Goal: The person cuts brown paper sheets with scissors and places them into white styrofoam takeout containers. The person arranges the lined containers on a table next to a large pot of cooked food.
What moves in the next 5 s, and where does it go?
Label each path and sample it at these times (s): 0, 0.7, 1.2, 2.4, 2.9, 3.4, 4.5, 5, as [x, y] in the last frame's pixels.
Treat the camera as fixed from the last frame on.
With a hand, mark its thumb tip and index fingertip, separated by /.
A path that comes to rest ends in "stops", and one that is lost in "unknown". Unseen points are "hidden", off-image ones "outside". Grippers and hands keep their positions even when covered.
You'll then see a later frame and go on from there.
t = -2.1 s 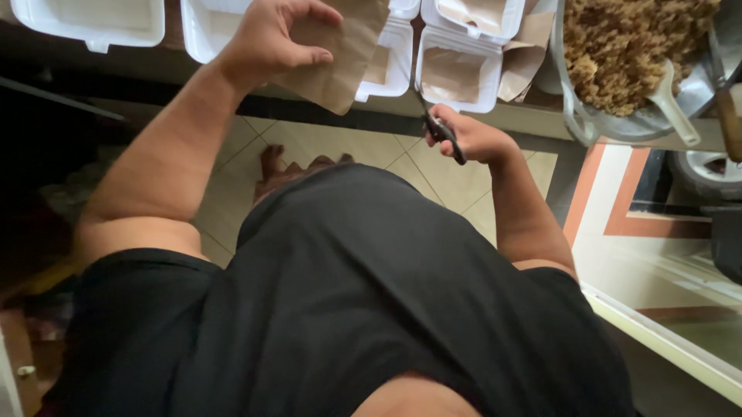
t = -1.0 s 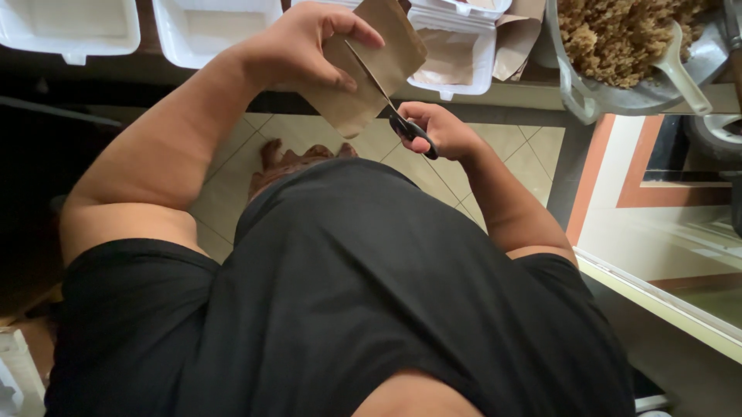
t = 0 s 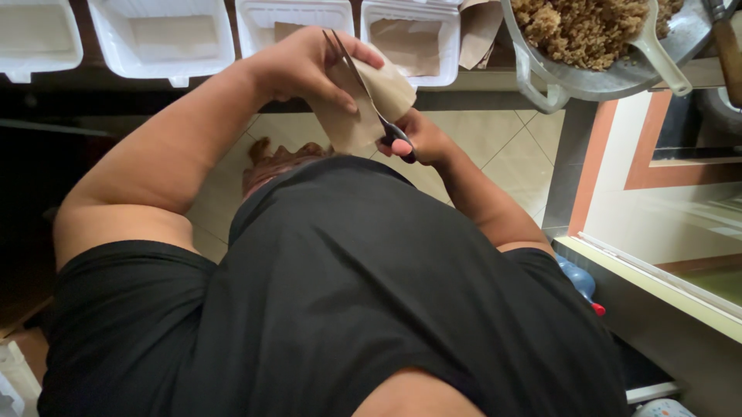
black-handled scissors: [378, 117] [455, 53] [427, 16] [411, 19] stops
stack of brown paper sheets: [365, 102] [319, 45] [268, 74] [130, 127] [109, 138] [97, 149] [80, 123] [76, 111]
brown paper liner: hidden hidden hidden hidden hidden outside [98, 57] outside
left hand: [351, 112]/[383, 69] [314, 62]/[310, 5] [270, 93]/[244, 41] [74, 118]/[104, 112] [48, 131]/[83, 124] [12, 148]/[63, 134] [56, 133]/[48, 113] [56, 121]/[50, 105]
right hand: [395, 151]/[376, 134] [433, 69]/[449, 76] [424, 27]/[437, 29] [154, 111]/[149, 83] [134, 124]/[136, 103] [138, 114]/[139, 99] [215, 25]/[219, 0] [141, 60]/[142, 33]

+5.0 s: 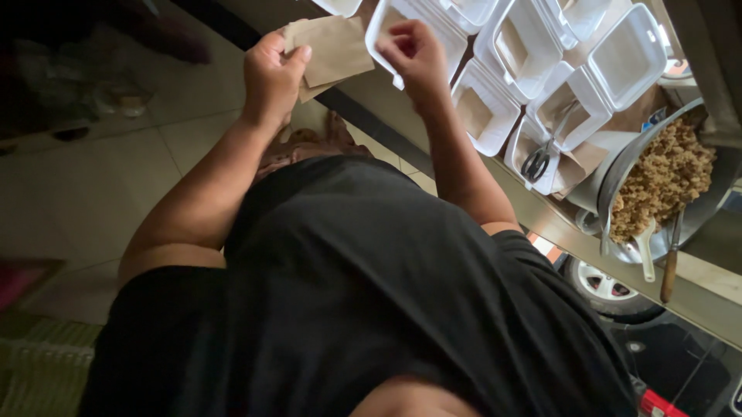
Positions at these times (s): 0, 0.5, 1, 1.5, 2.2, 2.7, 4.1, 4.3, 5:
stack of brown paper sheets: [328, 52] [292, 54] [291, 56] [287, 49] [241, 47] [231, 53] [277, 18] [295, 13] [348, 20]
brown paper liner: hidden [322, 31] [303, 25] [302, 21] outside outside stops
left hand: [308, 47]/[310, 31] [280, 27]/[268, 0] [272, 25]/[276, 34] [274, 21]/[272, 29] [218, 30]/[214, 41] [208, 40]/[205, 45] [273, 30]/[251, 3] [293, 20]/outside [321, 0]/outside
right hand: [383, 46]/[400, 31] [352, 27]/[364, 14] [337, 18]/[346, 4] [327, 11]/outside outside outside outside [337, 7]/outside [381, 15]/outside

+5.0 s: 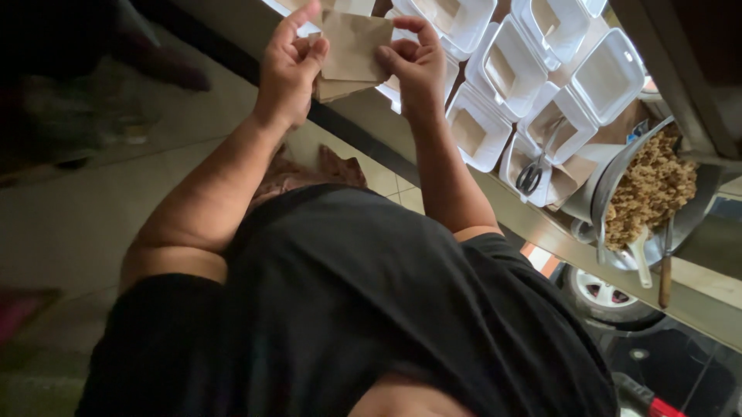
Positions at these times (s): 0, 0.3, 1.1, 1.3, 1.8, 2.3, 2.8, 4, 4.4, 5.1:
stack of brown paper sheets: [350, 56] [382, 55] [395, 78] [398, 70] [369, 92] [296, 129] [85, 262] outside outside outside
brown paper liner: [356, 46] [388, 47] [400, 47] [429, 12] outside hidden hidden hidden hidden hidden
left hand: [326, 39]/[319, 2] [356, 45]/[363, 19] [376, 59]/[362, 20] [378, 65]/[378, 34] [353, 98]/[348, 73] [283, 138]/[262, 112] [80, 276]/[14, 273] outside outside outside
right hand: [380, 50]/[394, 22] [411, 51]/[420, 13] [434, 32]/[437, 31] outside outside outside [84, 234]/[61, 221] outside outside outside

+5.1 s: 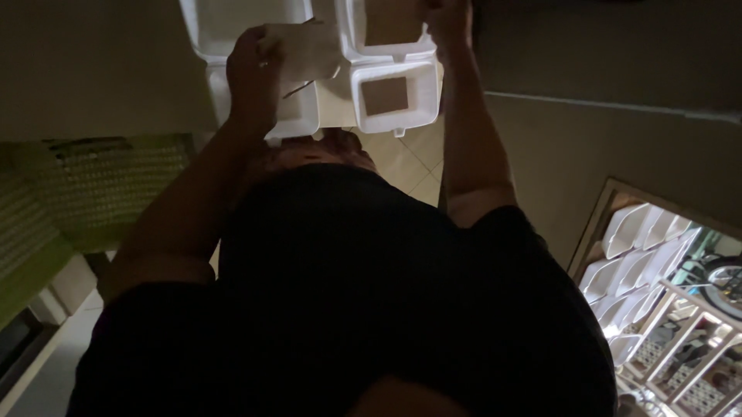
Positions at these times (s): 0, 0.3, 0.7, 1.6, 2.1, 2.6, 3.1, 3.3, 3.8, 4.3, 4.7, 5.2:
stack of brown paper sheets: [306, 53] [320, 40] [336, 28] outside [261, 9] [226, 45] [183, 89] [197, 88] [208, 111] [199, 118] [213, 107] [362, 144]
brown paper liner: hidden hidden [365, 10] outside outside stops
brown paper liner: hidden hidden hidden hidden hidden [261, 4] [252, 19] [235, 11] stops
brown paper liner: hidden hidden hidden hidden hidden hidden hidden [188, 78] [257, 94] [260, 103] [259, 98] [271, 115]
left hand: [280, 50]/[268, 30] [297, 40]/[286, 21] [312, 17]/[315, 5] outside [226, 14]/[224, 9] [195, 38]/[194, 30] [158, 100]/[148, 90] [177, 90]/[166, 85] [194, 108]/[183, 97] [181, 109]/[169, 107] [195, 104]/[185, 97] [344, 141]/[348, 134]
right hand: [419, 11]/[421, 9] outside [390, 8]/[393, 5] outside outside outside outside [260, 21]/[268, 15] [293, 87]/[297, 87] [290, 99]/[297, 89] [284, 89]/[294, 97] [381, 142]/[381, 138]

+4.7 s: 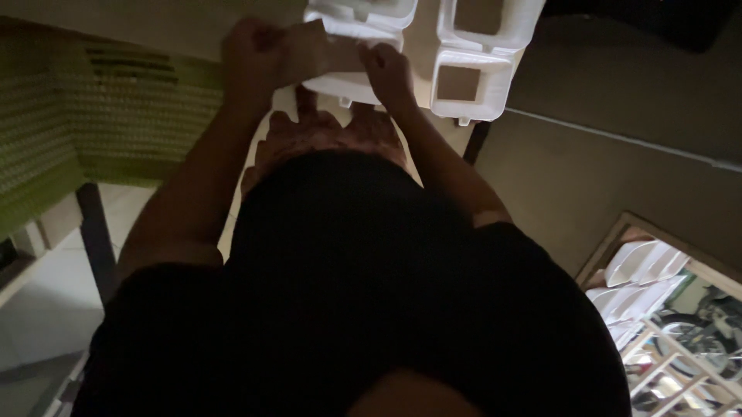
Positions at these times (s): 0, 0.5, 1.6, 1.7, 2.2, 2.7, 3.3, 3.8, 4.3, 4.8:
black-handled scissors: hidden hidden hidden hidden [541, 385] [540, 386] [539, 387] [515, 401] [514, 390] outside
stack of brown paper sheets: [301, 51] [436, 122] [530, 368] [537, 371] [547, 371] [528, 391] [524, 382] [537, 386] [546, 379] [555, 371]
folded brown paper scraps: hidden hidden hidden hidden hidden [535, 403] [535, 403] [535, 403] [525, 390] outside
brown paper liner: [344, 54] [374, 68] hidden hidden hidden hidden hidden hidden hidden hidden
left hand: [285, 43]/[277, 34] [426, 113]/[431, 106] [536, 363]/[539, 360] [541, 370]/[543, 368] [551, 367]/[552, 366] [532, 383]/[534, 384] [528, 375]/[531, 374] [543, 380]/[544, 379] [550, 376]/[550, 374] [556, 368]/[559, 367]
right hand: [362, 54]/[368, 65] [450, 125]/[450, 122] [522, 374]/[521, 374] [528, 378]/[527, 377] [539, 381]/[541, 388] unknown

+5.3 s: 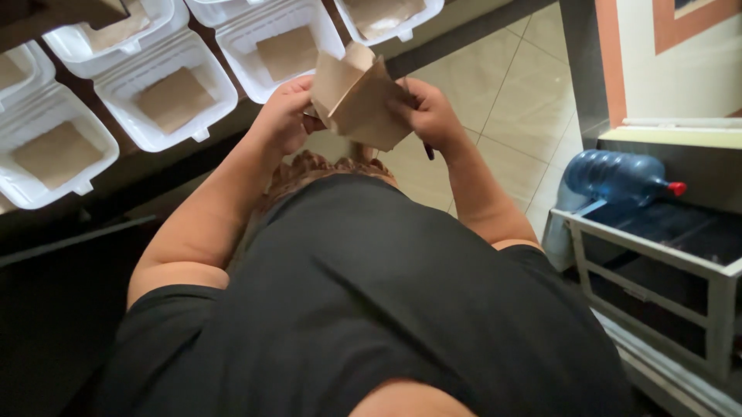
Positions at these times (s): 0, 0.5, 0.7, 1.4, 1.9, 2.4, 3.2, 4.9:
black-handled scissors: [424, 137] [458, 112] [474, 121] [551, 167] [574, 259] [636, 341] [696, 190] hidden
stack of brown paper sheets: [315, 114] [347, 99] [386, 107] [565, 92] [614, 212] [658, 314] [655, 175] hidden
folded brown paper scraps: [362, 98] [402, 84] [428, 96] [559, 125] [601, 229] [648, 324] [682, 178] hidden
left hand: [324, 86]/[337, 82] [344, 88]/[358, 83] [400, 96]/[412, 96] [557, 131]/[562, 107] [597, 218]/[602, 211] [649, 314]/[648, 306] [661, 170]/[658, 157] [367, 11]/outside
right hand: [392, 103]/[387, 95] [436, 103]/[431, 90] [457, 112]/[454, 98] [553, 144]/[555, 135] [607, 233]/[619, 227] [648, 329]/[645, 329] [696, 168]/[711, 165] unknown

